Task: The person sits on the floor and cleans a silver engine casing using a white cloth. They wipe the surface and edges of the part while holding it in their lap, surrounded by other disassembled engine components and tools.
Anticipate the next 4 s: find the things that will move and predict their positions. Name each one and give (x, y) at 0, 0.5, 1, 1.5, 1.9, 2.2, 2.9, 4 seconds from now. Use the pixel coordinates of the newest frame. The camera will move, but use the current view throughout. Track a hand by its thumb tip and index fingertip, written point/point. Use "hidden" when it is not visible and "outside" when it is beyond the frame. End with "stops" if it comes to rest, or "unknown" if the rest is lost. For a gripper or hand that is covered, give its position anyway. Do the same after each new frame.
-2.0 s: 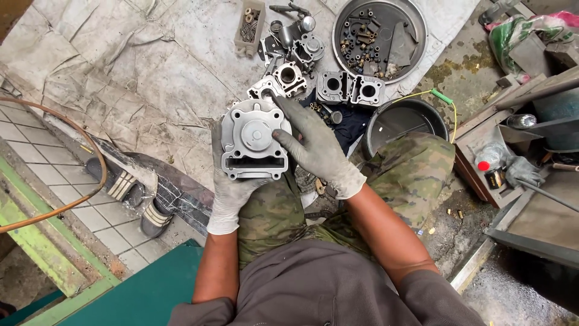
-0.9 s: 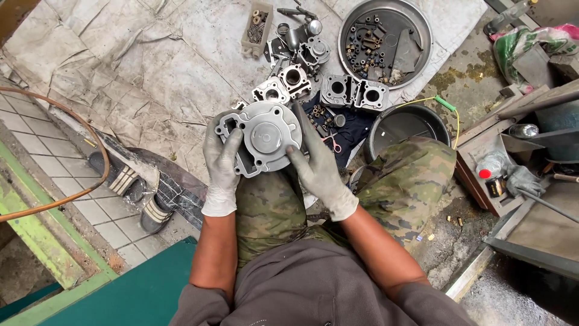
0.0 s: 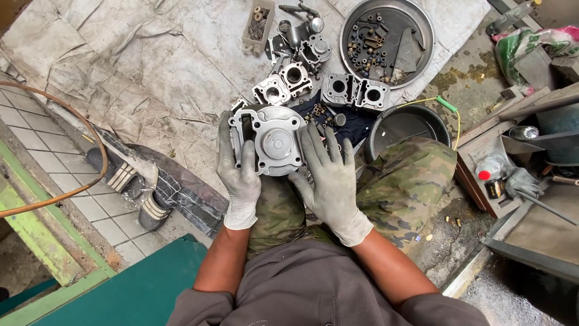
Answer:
left hand: (250, 141)/(228, 118) (247, 139)/(224, 116) (244, 138)/(222, 117) (241, 137)/(221, 117) (248, 132)/(233, 107) (248, 126)/(236, 98) (245, 124)/(235, 96) (255, 126)/(245, 97)
right hand: (286, 176)/(301, 134) (275, 154)/(293, 108) (277, 156)/(295, 113) (277, 180)/(292, 140) (292, 158)/(284, 121) (282, 146)/(272, 112) (285, 172)/(284, 130) (274, 145)/(276, 101)

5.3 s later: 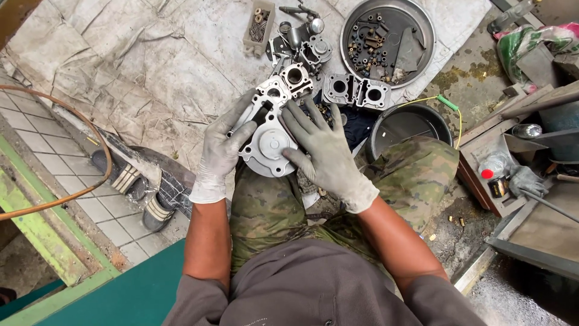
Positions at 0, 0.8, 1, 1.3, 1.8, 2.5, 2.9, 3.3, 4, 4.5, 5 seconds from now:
silver engine cylinder casing: (269, 140) (262, 140) (268, 142) (265, 143) (264, 141) (268, 143) (269, 143) (269, 144) (266, 139) (253, 139) (254, 142)
left hand: (258, 124)/(251, 95) (250, 126)/(243, 97) (258, 126)/(251, 98) (254, 126)/(248, 98) (252, 124)/(245, 96) (258, 125)/(251, 99) (259, 126)/(252, 100) (260, 125)/(254, 99) (247, 129)/(232, 106) (263, 189)/(202, 113) (278, 168)/(208, 127)
right hand: (279, 154)/(281, 116) (281, 185)/(283, 135) (265, 144)/(265, 98) (284, 177)/(281, 129) (284, 186)/(287, 137) (259, 135)/(259, 89) (253, 126)/(254, 82) (254, 130)/(257, 84) (272, 189)/(290, 139) (275, 169)/(275, 122) (269, 186)/(281, 137)

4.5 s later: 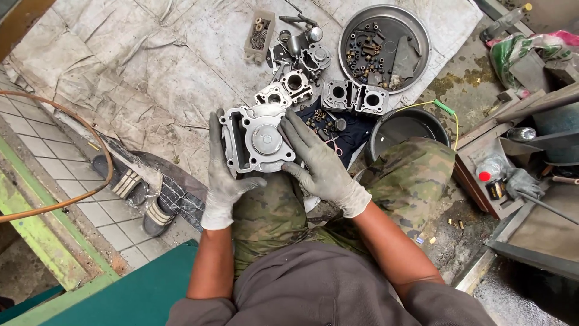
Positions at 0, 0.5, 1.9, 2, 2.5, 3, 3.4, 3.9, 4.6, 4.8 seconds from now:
left hand: (268, 187)/(209, 115) (282, 168)/(214, 128) (284, 165)/(221, 134) (285, 167)/(222, 135) (283, 162)/(216, 131) (283, 165)/(214, 135) (286, 164)/(219, 132) (287, 159)/(219, 132) (281, 147)/(215, 130) (293, 147)/(223, 128)
right hand: (280, 168)/(280, 122) (274, 184)/(286, 137) (287, 165)/(288, 126) (289, 160)/(287, 123) (283, 155)/(285, 123) (275, 153)/(283, 121) (283, 151)/(288, 124) (280, 158)/(285, 122) (266, 189)/(282, 145) (287, 154)/(305, 126)

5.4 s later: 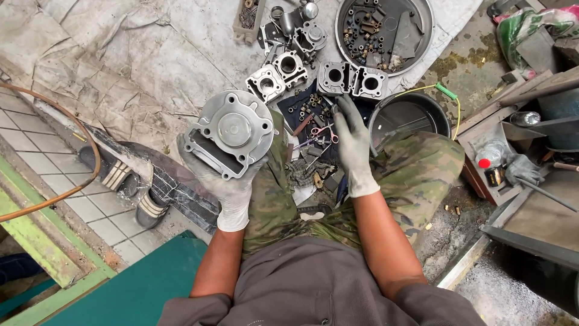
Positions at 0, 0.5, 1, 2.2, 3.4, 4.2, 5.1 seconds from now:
silver engine cylinder casing: (230, 134) (236, 137) (248, 132) (261, 134) (253, 133) stops
small gray sandpaper piece: hidden hidden hidden hidden (302, 129) (305, 132) (291, 153)
left hand: (266, 152)/(187, 138) (270, 151)/(194, 135) (259, 137)/(192, 129) (276, 146)/(205, 130) (281, 154)/(208, 131) (284, 158)/(207, 131) (280, 150)/(208, 130)
right hand: (337, 116)/(340, 100) (314, 157)/(317, 157) (308, 155)/(308, 153) (316, 154)/(318, 154) (292, 129)/(291, 118) (304, 122)/(301, 122) (281, 151)/(283, 136)

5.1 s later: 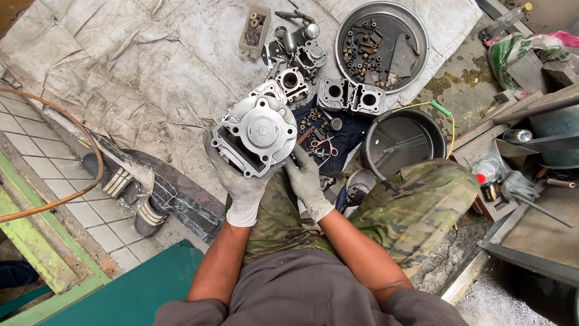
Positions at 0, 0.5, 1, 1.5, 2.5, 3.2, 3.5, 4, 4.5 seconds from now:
small gray sandpaper piece: (291, 159) (289, 160) (272, 165) (286, 130) hidden (279, 119) (276, 117) (281, 122) (285, 121)
right hand: (281, 157)/(284, 143) (290, 164)/(286, 150) (265, 186)/(273, 156) (268, 159)/(285, 115) (261, 144)/(268, 98) (277, 156)/(273, 119) (279, 154)/(269, 118) (277, 157)/(278, 116) (277, 162)/(282, 119)

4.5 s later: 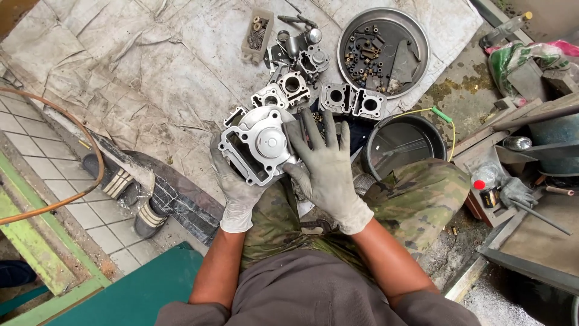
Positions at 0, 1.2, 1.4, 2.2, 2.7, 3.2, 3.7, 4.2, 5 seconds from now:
small gray sandpaper piece: (289, 127) (292, 137) (290, 129) (288, 128) (272, 112) (271, 111) (288, 121) (291, 135) (290, 147)
right hand: (280, 168)/(285, 125) (274, 174)/(288, 130) (272, 159)/(290, 114) (274, 170)/(286, 124) (268, 151)/(266, 108) (269, 151)/(267, 105) (270, 152)/(286, 107) (269, 172)/(290, 127) (270, 187)/(287, 141)

